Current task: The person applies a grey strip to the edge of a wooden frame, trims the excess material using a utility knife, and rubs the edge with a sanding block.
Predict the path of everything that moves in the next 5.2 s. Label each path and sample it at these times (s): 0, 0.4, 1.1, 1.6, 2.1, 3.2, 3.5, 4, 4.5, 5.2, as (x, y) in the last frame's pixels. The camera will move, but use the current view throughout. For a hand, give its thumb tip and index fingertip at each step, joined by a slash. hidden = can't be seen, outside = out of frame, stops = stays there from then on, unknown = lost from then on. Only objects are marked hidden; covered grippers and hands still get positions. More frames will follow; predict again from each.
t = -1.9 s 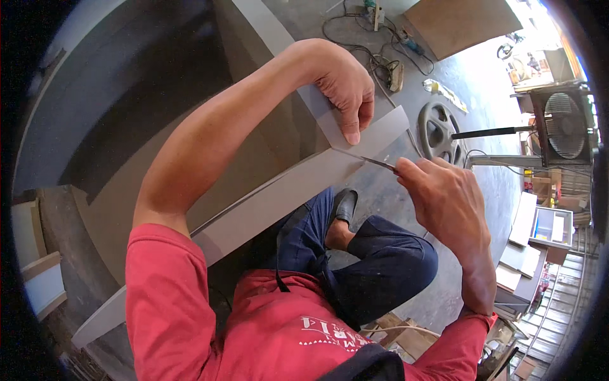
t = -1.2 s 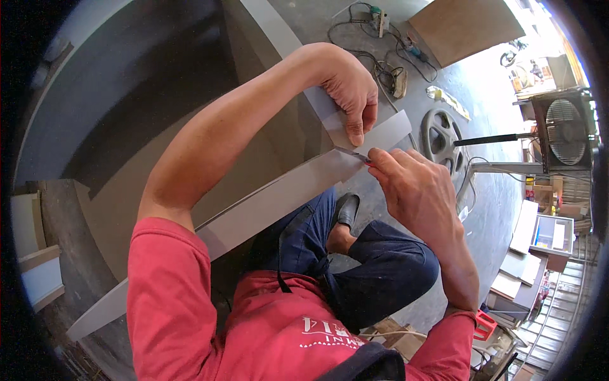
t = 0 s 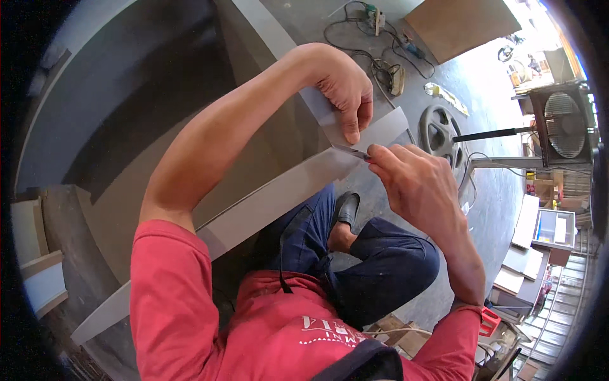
red utility knife: (367, 157) (364, 159) (401, 174) (378, 164) (364, 160) (392, 180) (364, 166) (363, 164) (363, 164) (387, 171)
long grey edging strip: (255, 211) (254, 213) (260, 212) (260, 210) (258, 211) (271, 200) (263, 205) (260, 210) (260, 210) (265, 207)
left hand: (350, 145)/(347, 134) (350, 147)/(347, 137) (351, 148)/(347, 137) (347, 147)/(344, 135) (347, 147)/(345, 135) (343, 149)/(335, 138) (344, 147)/(339, 135) stops
right hand: (380, 171)/(380, 159) (383, 175)/(379, 161) (421, 185)/(415, 174) (386, 175)/(385, 160) (378, 174)/(376, 160) (388, 189)/(397, 175) (371, 183)/(379, 170) (372, 188)/(376, 166) (380, 187)/(381, 166) (407, 183)/(403, 171)

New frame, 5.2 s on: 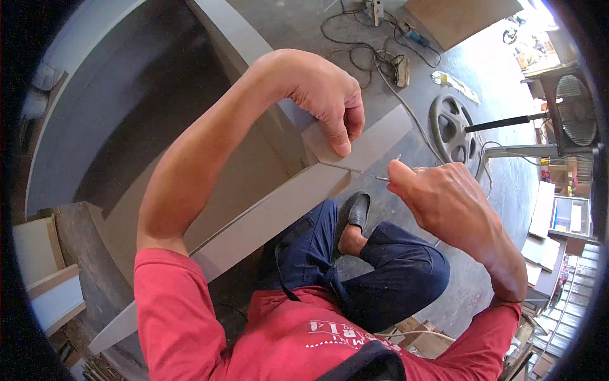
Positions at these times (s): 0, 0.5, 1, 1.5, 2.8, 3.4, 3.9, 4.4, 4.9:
red utility knife: (388, 180) (424, 173) (367, 172) (366, 172) (394, 175) (368, 171) (363, 171) (374, 176) (408, 184)
left hand: (340, 155)/(337, 142) (341, 156)/(337, 143) (344, 158)/(344, 142) (346, 159)/(345, 143) (345, 158)/(343, 144) (348, 157)/(347, 141) stops
right hand: (410, 193)/(406, 179) (421, 180)/(432, 176) (370, 181)/(382, 174) (374, 183)/(383, 174) (393, 185)/(405, 175) (374, 182)/(382, 173) (371, 180)/(382, 171) (392, 186)/(391, 173) (415, 191)/(429, 184)

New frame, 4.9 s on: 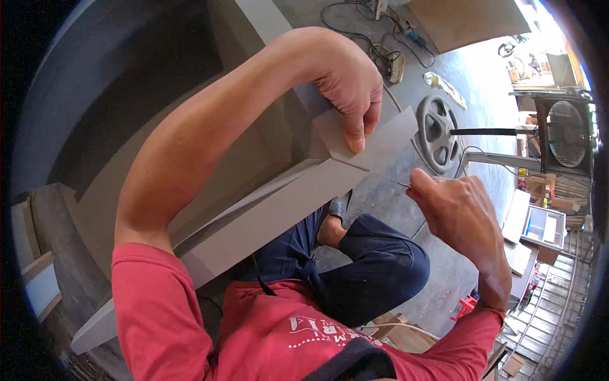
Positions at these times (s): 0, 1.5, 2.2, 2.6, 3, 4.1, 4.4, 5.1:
red utility knife: (408, 187) (380, 176) (410, 187) (376, 171) (387, 173) (469, 167) (420, 126) (408, 120)
long grey edging strip: (252, 225) (245, 233) (250, 225) (248, 227) (251, 226) (243, 206) stops
left hand: (354, 152)/(352, 136) (356, 155)/(358, 137) (351, 151)/(347, 135) (352, 154)/(344, 136) (354, 153)/(347, 135) (356, 115)/(362, 108) (326, 143)/(354, 144) (342, 117)/(347, 124)
right hand: (414, 193)/(429, 189) (392, 186)/(397, 178) (414, 194)/(425, 187) (380, 182)/(392, 175) (395, 183)/(408, 177) (457, 172)/(459, 176) (407, 121)/(406, 129) (391, 113)/(392, 115)

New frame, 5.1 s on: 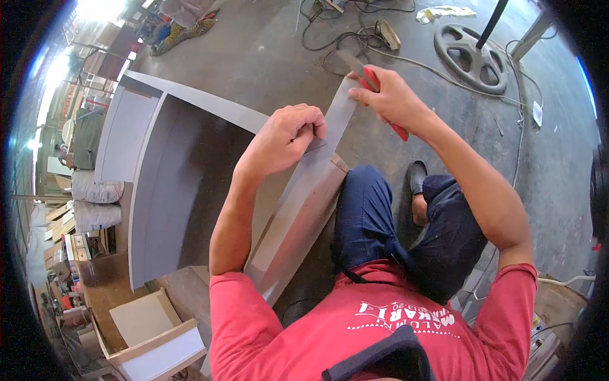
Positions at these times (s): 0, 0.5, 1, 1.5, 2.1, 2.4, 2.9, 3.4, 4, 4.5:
red utility knife: (372, 84) (378, 89) (358, 129) (363, 136) (355, 122) (356, 119) (362, 133) (410, 183) (381, 114) (296, 97)
long grey edging strip: (285, 210) (284, 208) (284, 219) (282, 224) (277, 216) (274, 230) (277, 234) (267, 243) (266, 241) (255, 254)
short grey strip offcut: hidden hidden hidden hidden hidden hidden hidden (383, 167) (360, 244) (360, 244)
left hand: (306, 128)/(312, 129) (302, 123)/(311, 124) (302, 124)/(311, 123) (299, 122)/(309, 122) (311, 131)/(320, 116) (308, 187)/(304, 143) (317, 190)/(299, 138) (299, 182)/(292, 140) (306, 166)/(310, 149) (273, 180)/(284, 155)
right hand: (350, 93)/(361, 90) (348, 87)/(363, 94) (324, 140)/(343, 138) (327, 137)/(339, 136) (319, 128)/(329, 127) (323, 123)/(336, 128) (330, 125)/(337, 132) (386, 173)/(390, 182) (353, 135)/(365, 136) (271, 132)/(287, 134)

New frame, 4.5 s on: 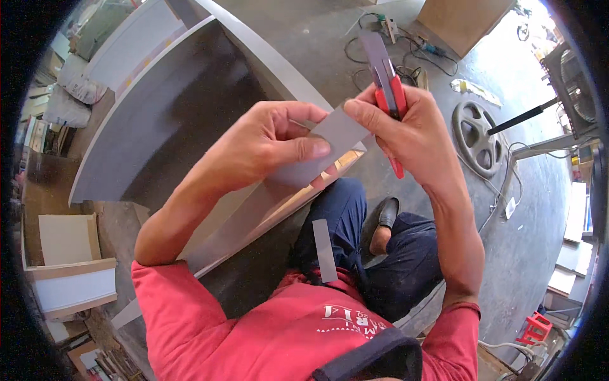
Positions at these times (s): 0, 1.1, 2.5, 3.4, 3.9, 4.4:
red utility knife: (388, 93) (374, 126) (470, 208) hidden hidden hidden
long grey edging strip: (249, 214) (259, 221) (287, 193) (286, 189) (285, 186) (251, 204)
left hand: (330, 148)/(339, 132) (346, 173)/(345, 170) (346, 163)/(350, 144) (331, 145)/(335, 130) (320, 152)/(324, 144) (316, 158)/(325, 142)
right hand: (350, 106)/(355, 116) (355, 140)/(360, 149) (461, 196)/(460, 197) unknown

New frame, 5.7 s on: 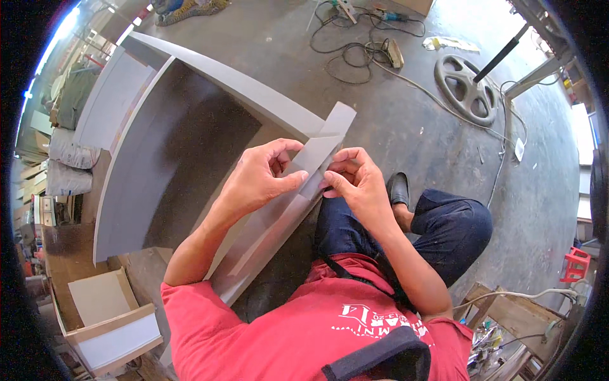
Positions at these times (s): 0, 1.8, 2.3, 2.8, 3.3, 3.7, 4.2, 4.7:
short grey strip offcut: (328, 141) (316, 186) stops
sanding block: hidden hidden (360, 104) (344, 127) (350, 128) (324, 127) (343, 127) (344, 128)
left hand: (303, 175)/(300, 151) (306, 156)/(313, 144) (320, 146)/(328, 142) (323, 153)/(329, 149) (324, 154)/(330, 148) (320, 156)/(327, 149) (321, 156)/(326, 148) (322, 151)/(328, 145)

